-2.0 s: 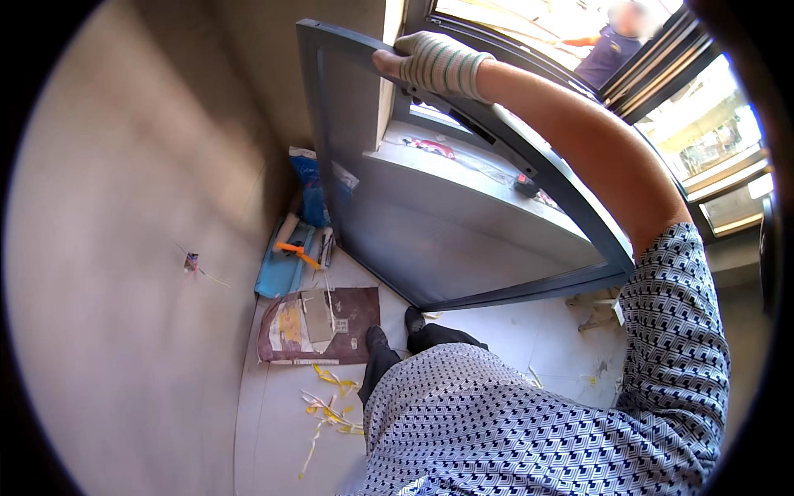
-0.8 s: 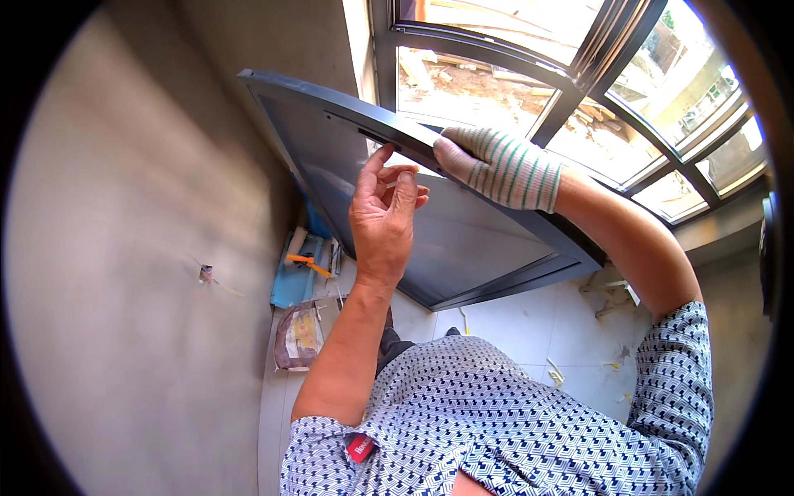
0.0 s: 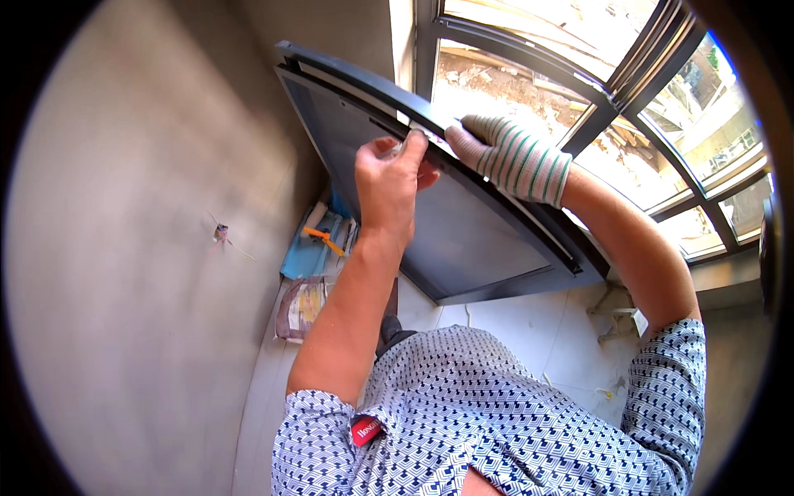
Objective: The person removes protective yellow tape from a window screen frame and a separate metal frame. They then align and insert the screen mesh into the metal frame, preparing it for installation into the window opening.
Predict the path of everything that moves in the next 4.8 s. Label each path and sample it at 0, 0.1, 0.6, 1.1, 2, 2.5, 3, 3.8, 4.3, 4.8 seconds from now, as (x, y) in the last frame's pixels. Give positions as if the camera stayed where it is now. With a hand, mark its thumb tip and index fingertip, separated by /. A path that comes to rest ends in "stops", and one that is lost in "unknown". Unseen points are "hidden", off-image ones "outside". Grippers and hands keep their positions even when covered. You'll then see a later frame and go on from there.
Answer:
mesh window screen panel: (428, 217) (433, 224) (448, 223) (463, 202) (329, 220) (264, 249) (244, 264) (220, 245) (228, 224) (235, 196)
dark gray metal outer frame: (440, 198) (444, 208) (459, 216) (484, 208) (491, 182) (495, 185) (500, 196) (489, 170) (502, 155) (489, 157)
left hand: (417, 130)/(411, 139) (419, 131)/(419, 140) (398, 102)/(411, 114) (359, 64)/(366, 72) (180, 243)/(185, 228) (154, 272)/(162, 262) (129, 270)/(141, 262) (110, 238)/(127, 227) (110, 218)/(125, 215) (193, 226)/(202, 224)
right hand: (449, 133)/(464, 146) (452, 130)/(466, 148) (460, 115)/(475, 135) (500, 111)/(509, 127) (546, 110)/(560, 126) (564, 113)/(579, 129) (562, 123)/(568, 129) (575, 141)/(580, 145) (589, 143)/(595, 137) (567, 138)/(577, 131)

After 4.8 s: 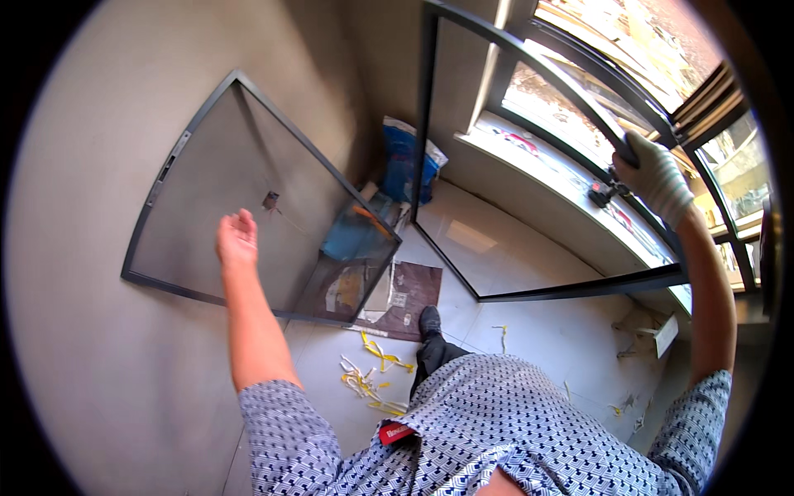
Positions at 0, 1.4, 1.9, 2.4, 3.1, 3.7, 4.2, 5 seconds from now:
dark gray metal outer frame: (540, 174) (569, 330) (507, 248) (505, 253) (493, 307) (520, 313) (536, 321) (588, 291)
yellow protective tape strip: hidden hidden hidden hidden (406, 205) (402, 213) (410, 223) hidden
left hand: (229, 215)/(239, 213) (524, 249)/(531, 253) (606, 330)/(612, 333) (507, 241)/(519, 242) (405, 240)/(417, 238) (448, 253)/(461, 248) (427, 257)/(431, 222) (446, 254)/(448, 239)
right hand: (617, 160)/(627, 154) (639, 458)/(645, 467) (540, 257)/(557, 234) (576, 342)/(580, 338) (546, 415)/(553, 393) (580, 366)/(584, 347) (592, 358)/(597, 341) (677, 343)/(688, 337)

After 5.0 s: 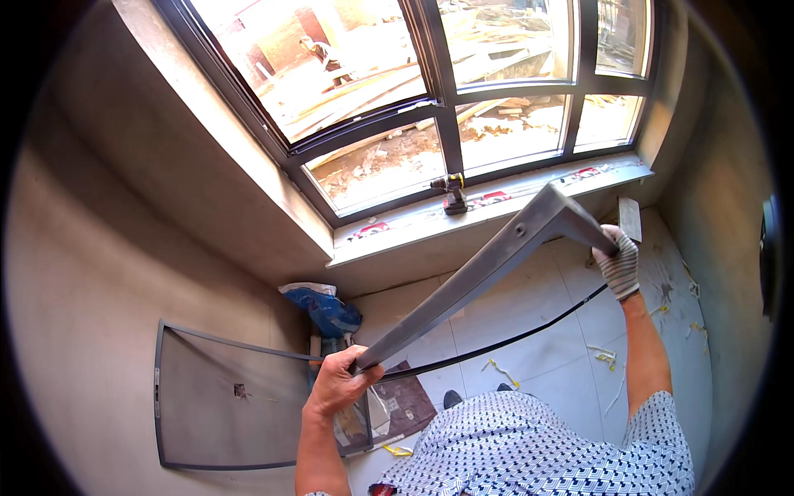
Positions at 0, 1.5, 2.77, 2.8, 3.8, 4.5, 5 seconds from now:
dark gray metal outer frame: (490, 304) (556, 237) (563, 296) (562, 298) (559, 316) (564, 313) (570, 313)
yellow protective tape strip: hidden hidden (574, 293) (573, 295) (577, 321) (582, 317) (588, 318)
left hand: (383, 371)/(377, 362) (531, 255)/(509, 281) (547, 305)/(544, 297) (543, 320)/(540, 309) (548, 412)/(553, 388) (559, 407)/(562, 386) (563, 411)/(567, 386)
right hand: (594, 244)/(598, 231) (512, 326)/(513, 301) (579, 332)/(549, 336) (581, 329)/(549, 335) (594, 345)/(556, 345) (604, 341)/(558, 344) (608, 338)/(564, 345)

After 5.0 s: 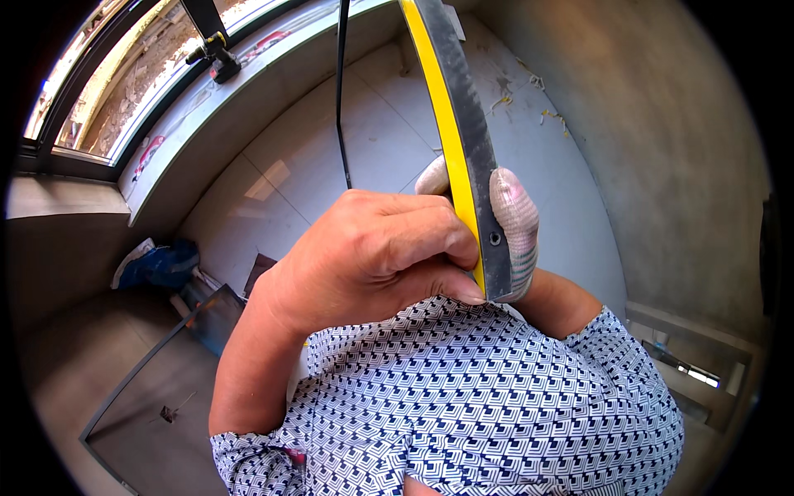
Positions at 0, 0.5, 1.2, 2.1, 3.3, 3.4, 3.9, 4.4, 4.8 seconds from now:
dark gray metal outer frame: (416, 143) (418, 145) (424, 139) (425, 136) (423, 133) (422, 132) (425, 127) (412, 94) (405, 73)
yellow protective tape strip: (450, 143) (453, 146) (457, 140) (457, 137) (457, 134) (456, 132) (457, 124) (442, 72) (437, 60)
left hand: (470, 299)/(460, 266) (472, 298)/(460, 265) (477, 302)/(471, 264) (475, 289)/(466, 264) (466, 297)/(466, 281) (465, 297)/(466, 283) (423, 251)/(437, 242) (470, 268)/(466, 245) (457, 259)/(454, 246)
right hand: (504, 172)/(423, 190) (485, 185)/(425, 193) (513, 166)/(429, 186) (517, 160)/(431, 183) (517, 157)/(429, 179) (517, 158)/(428, 180) (529, 160)/(432, 175) (519, 163)/(434, 182) (512, 165)/(434, 181)

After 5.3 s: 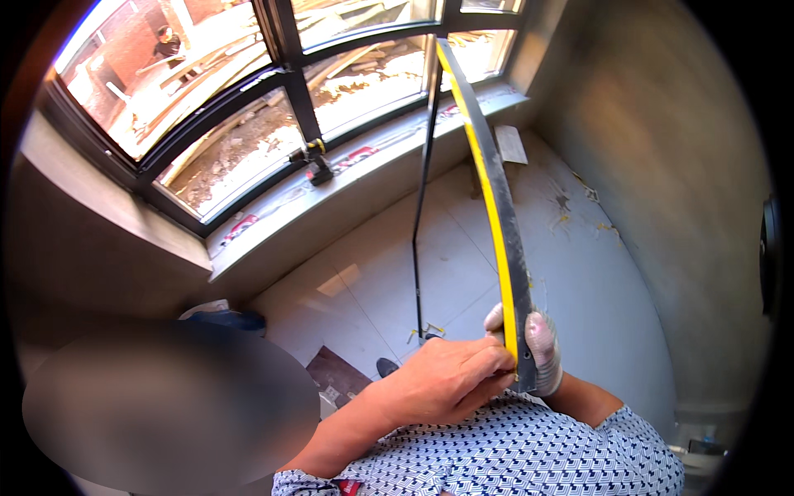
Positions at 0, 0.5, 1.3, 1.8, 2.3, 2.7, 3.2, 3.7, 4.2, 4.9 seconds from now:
dark gray metal outer frame: (462, 223) (472, 239) (488, 261) (489, 256) (490, 255) (472, 240) (459, 237) (450, 221) (445, 216) (441, 273)
yellow protective tape strip: (488, 198) (491, 230) (504, 255) (503, 250) (502, 235) (495, 207) (469, 194) (375, 117) (291, 108) (315, 418)
left hand: (504, 385)/(507, 364) (501, 383)/(501, 331) (507, 385)/(515, 371) (495, 346)/(490, 345) (372, 218)/(361, 219) (341, 172)/(356, 178) (379, 164)/(385, 177) (243, 136)/(247, 149) (188, 174)/(187, 180) (289, 430)/(292, 429)
right hand: (536, 316)/(493, 322) (531, 307)/(488, 314) (538, 307)/(492, 314) (529, 305)/(491, 313) (529, 309)/(489, 321) (527, 304)/(493, 296) (489, 231)/(491, 185) (513, 235)/(513, 174) (521, 234)/(526, 180) (515, 204)/(506, 175)

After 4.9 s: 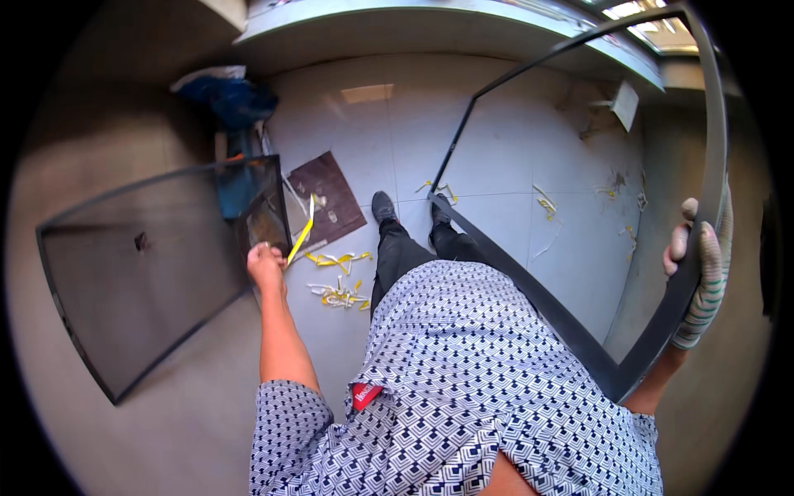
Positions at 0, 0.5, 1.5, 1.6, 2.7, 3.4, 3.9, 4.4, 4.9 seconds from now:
dark gray metal outer frame: (583, 186) (589, 176) (617, 141) (619, 140) (642, 64) outside outside hidden hidden
yellow protective tape strip: (300, 239) (318, 310) (349, 304) (349, 304) hidden hidden hidden hidden hidden
left hand: (263, 243)/(267, 242) (293, 318)/(293, 317) (331, 251)/(333, 249) (349, 240)/(344, 235) (439, 115)/(421, 141) (96, 100)/(134, 140) unknown
right hand: (708, 225)/(704, 183) (722, 182)/(704, 163) unknown

